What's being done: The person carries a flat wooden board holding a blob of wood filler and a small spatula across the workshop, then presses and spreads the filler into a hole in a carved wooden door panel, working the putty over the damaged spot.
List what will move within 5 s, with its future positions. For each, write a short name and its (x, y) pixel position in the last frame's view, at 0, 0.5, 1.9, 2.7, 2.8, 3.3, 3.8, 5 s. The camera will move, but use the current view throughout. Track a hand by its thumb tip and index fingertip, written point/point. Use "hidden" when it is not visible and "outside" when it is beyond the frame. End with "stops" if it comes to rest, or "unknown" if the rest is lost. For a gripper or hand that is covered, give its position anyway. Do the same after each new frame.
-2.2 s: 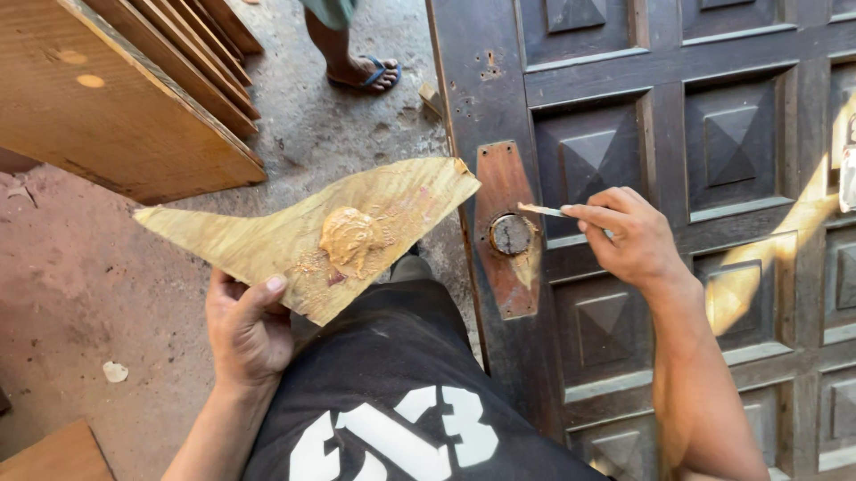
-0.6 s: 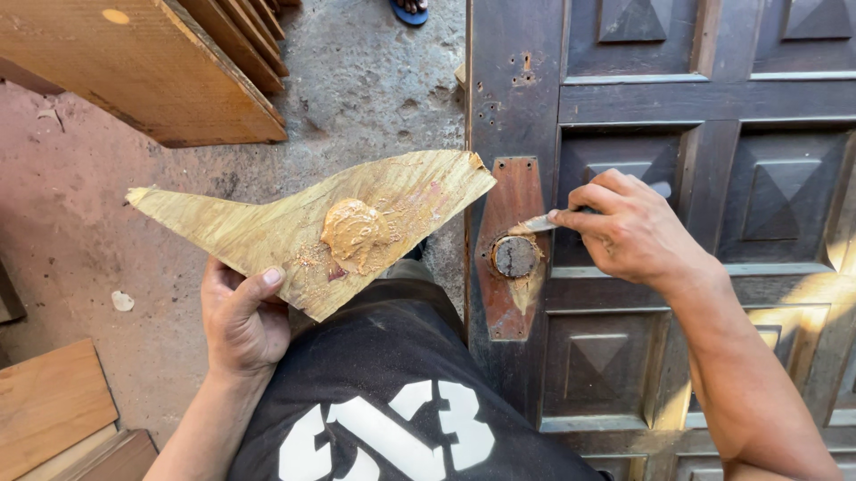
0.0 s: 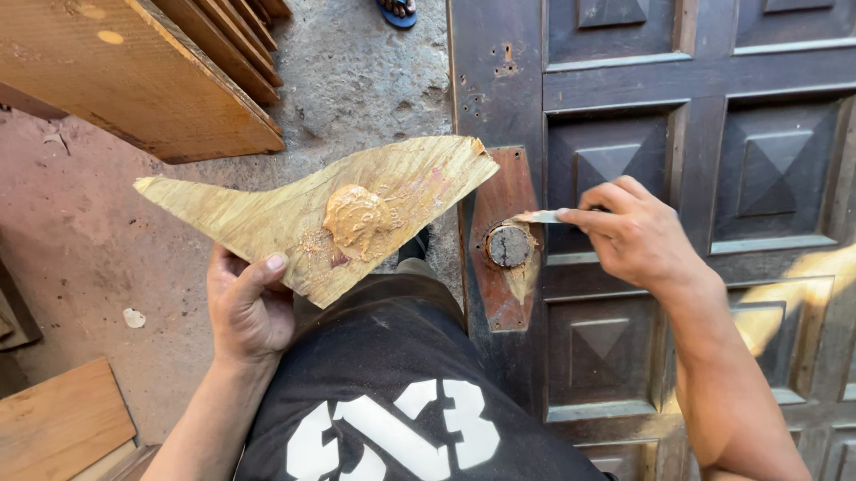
flat wooden board with filler blob: (337, 214) (347, 208) (348, 179) (344, 100) (343, 103) (349, 93) (352, 91) (357, 88)
small metal spatula: (552, 216) (549, 227) (345, 268) (453, 260) (464, 255) (464, 249) (480, 243) (472, 301)
left hand: (277, 264)/(253, 215) (286, 247)/(267, 196) (274, 167)/(296, 119) (270, 64)/(306, 25) (269, 63)/(306, 25) (278, 47)/(314, 16) (282, 42)/(320, 15) (285, 39)/(327, 11)
right hand: (592, 227)/(564, 217) (586, 236)/(566, 229) (355, 296)/(359, 273) (419, 278)/(446, 269) (430, 273)/(457, 263) (429, 253)/(460, 255) (442, 245)/(473, 248) (447, 321)/(465, 312)

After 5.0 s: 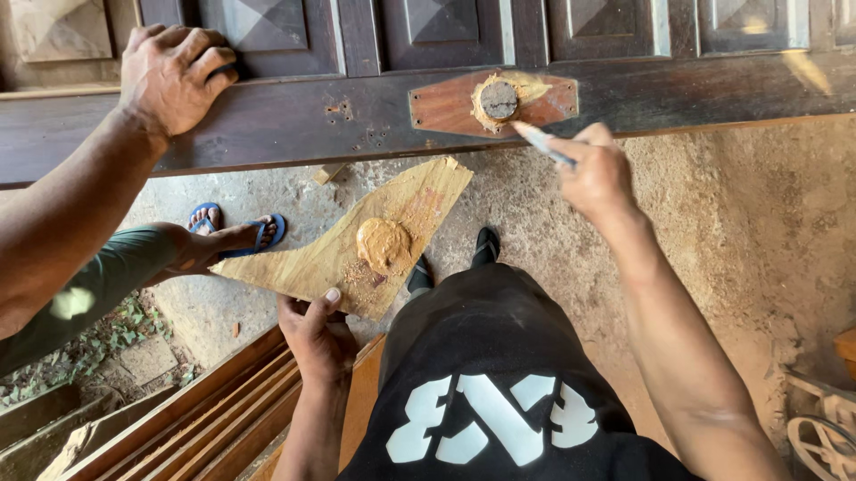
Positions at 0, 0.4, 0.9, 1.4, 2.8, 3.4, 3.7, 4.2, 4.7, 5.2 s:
flat wooden board with filler blob: (362, 242) (369, 249) (379, 255) (381, 249) (368, 243) (364, 243) (363, 247) (370, 245) (374, 244) (406, 227)
small metal spatula: (543, 143) (541, 150) (537, 153) (515, 150) (494, 138) (488, 149) (497, 154) (483, 147) (534, 151) (457, 245)
left hand: (331, 295)/(304, 266) (334, 296)/(309, 265) (348, 301)/(322, 272) (351, 295)/(328, 267) (336, 289)/(310, 262) (333, 292)/(307, 263) (331, 294)/(306, 265) (338, 291)/(314, 262) (343, 291)/(316, 260) (370, 271)/(347, 239)
right hand: (563, 166)/(553, 149) (557, 180)/(547, 157) (543, 184)/(538, 158) (523, 172)/(517, 153) (490, 162)/(491, 134) (490, 161)/(486, 157) (503, 179)/(504, 163) (493, 167)/(488, 145) (552, 171)/(541, 142) (491, 251)/(468, 244)

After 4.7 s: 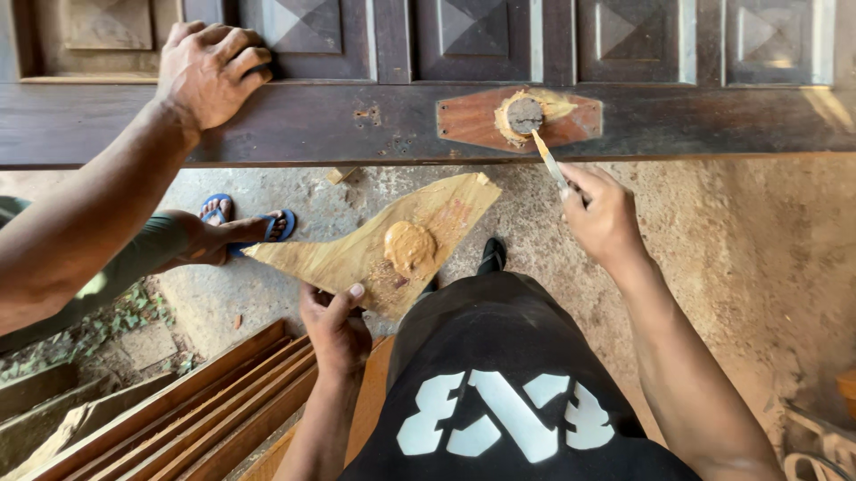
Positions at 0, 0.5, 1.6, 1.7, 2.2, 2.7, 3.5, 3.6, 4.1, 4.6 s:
flat wooden board with filler blob: (389, 247) (422, 233) (417, 250) (417, 250) (414, 251) (418, 249) (419, 241) (421, 242) (421, 243) (441, 238)
small metal spatula: (554, 167) (474, 255) (555, 151) (552, 147) (555, 152) (556, 138) (556, 159) (577, 154) (574, 133) (521, 243)
left hand: (355, 292)/(331, 260) (384, 275)/(363, 241) (381, 287)/(361, 254) (379, 287)/(360, 254) (381, 290)/(356, 256) (382, 287)/(360, 250) (381, 275)/(363, 240) (383, 274)/(363, 242) (384, 277)/(362, 243) (405, 271)/(386, 237)
right hand: (570, 189)/(561, 159) (507, 264)/(484, 254) (584, 161)/(569, 157) (577, 158)/(563, 152) (577, 166)/(564, 159) (587, 144)/(569, 145) (569, 180)/(564, 167) (593, 171)/(584, 156) (602, 141)/(587, 140) (557, 251)/(536, 243)

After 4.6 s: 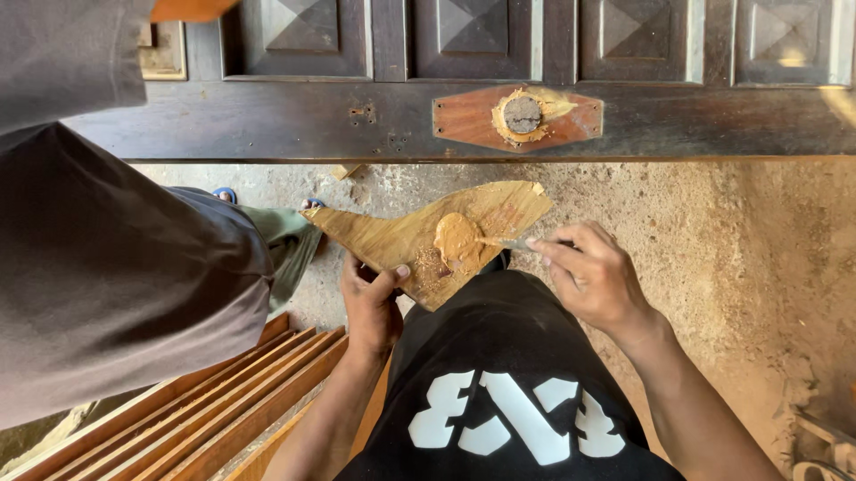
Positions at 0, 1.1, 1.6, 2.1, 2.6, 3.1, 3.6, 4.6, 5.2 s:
flat wooden board with filler blob: (436, 238) (424, 232) (422, 232) (417, 235) (418, 235) (420, 234) (413, 236) (404, 248) (399, 246)
small metal spatula: (518, 244) (568, 141) (571, 138) (551, 157) (551, 157) (542, 165) (583, 149) (533, 159) (527, 148)
left hand: (399, 270)/(382, 236) (388, 264)/(368, 235) (387, 264)/(367, 236) (379, 269)/(358, 237) (383, 271)/(360, 240) (382, 268)/(364, 235) (378, 273)/(357, 241) (372, 285)/(351, 257) (365, 284)/(347, 253)
right hand: (553, 253)/(533, 245) (591, 153)/(576, 146) (589, 150)/(577, 146) (557, 181)/(556, 163) (555, 188)/(553, 169) (552, 187)/(546, 173) (597, 169)/(593, 156) (553, 189)/(545, 169) (543, 173)/(532, 149)

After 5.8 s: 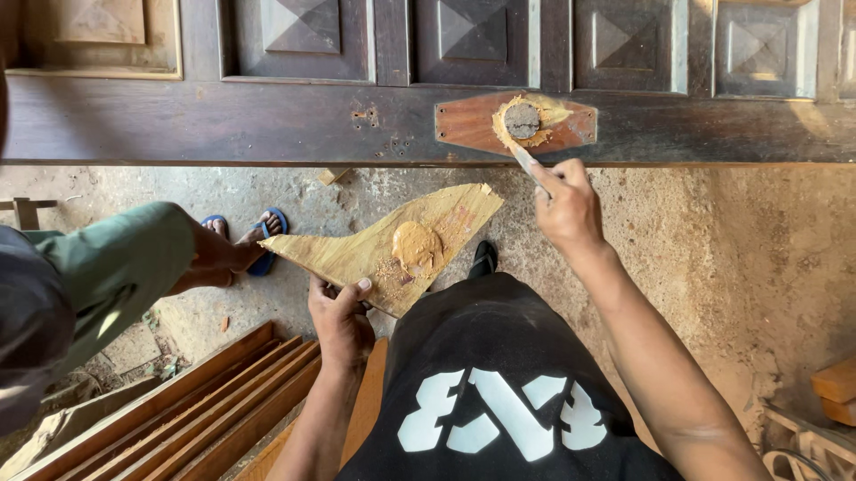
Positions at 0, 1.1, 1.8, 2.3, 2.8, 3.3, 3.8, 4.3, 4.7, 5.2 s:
flat wooden board with filler blob: (396, 246) (391, 250) (398, 238) (373, 242) (369, 252) (367, 254) (369, 254) (377, 251) (376, 249) (386, 246)
small metal spatula: (527, 162) (525, 170) (448, 263) (524, 176) (510, 169) (501, 157) (492, 143) (529, 174) (543, 163) (555, 165)
left hand: (363, 283)/(341, 255) (356, 290)/(334, 261) (364, 287)/(341, 255) (337, 290)/(315, 263) (335, 299)/(313, 273) (332, 302)/(309, 277) (336, 301)/(314, 276) (342, 297)/(318, 270) (342, 294)/(320, 266) (350, 290)/(328, 261)
right hand: (541, 187)/(533, 167) (536, 198)/(533, 176) (481, 275)/(458, 262) (531, 195)/(531, 180) (506, 208)/(513, 178) (495, 191)/(507, 163) (484, 176)/(496, 147) (539, 188)/(530, 173) (562, 172)/(550, 164) (573, 180)/(564, 167)

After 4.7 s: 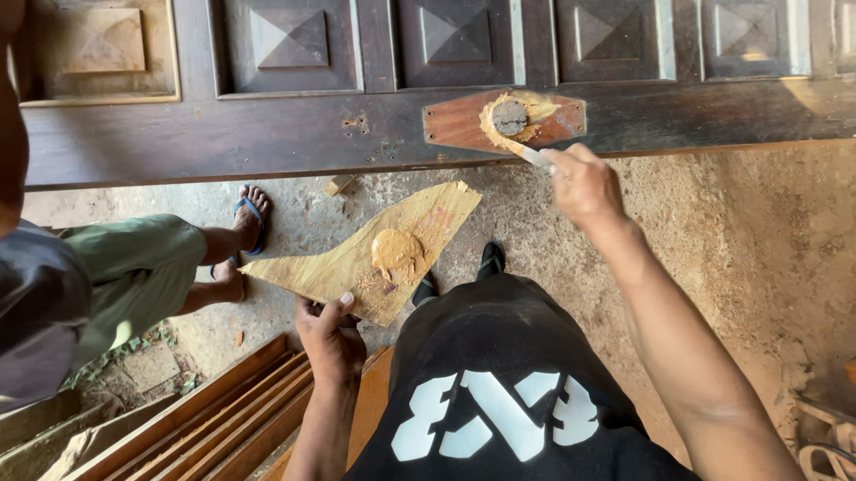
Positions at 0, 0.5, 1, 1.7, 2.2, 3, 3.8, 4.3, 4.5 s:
flat wooden board with filler blob: (376, 253) (385, 249) (390, 251) (445, 293) (473, 292) (466, 286) (517, 246) (596, 250) (651, 208)
small metal spatula: (538, 159) (550, 160) (554, 123) (538, 117) (481, 91) (539, 111) (739, 255) (781, 240) (806, 200)
left hand: (344, 298)/(322, 272) (351, 294)/(330, 268) (363, 303)/(335, 276) (471, 361)/(426, 355) (507, 353)/(461, 355) (502, 346)/(457, 342) (500, 296)/(485, 288) (586, 299)/(551, 271) (654, 260)/(612, 229)
right hand: (557, 167)/(545, 159) (569, 174)/(559, 162) (574, 139)/(557, 128) (563, 128)/(543, 118) (497, 71)/(482, 80) (555, 107)/(546, 110) (756, 268)/(750, 252) (795, 254)/(787, 238) (822, 217)/(818, 200)

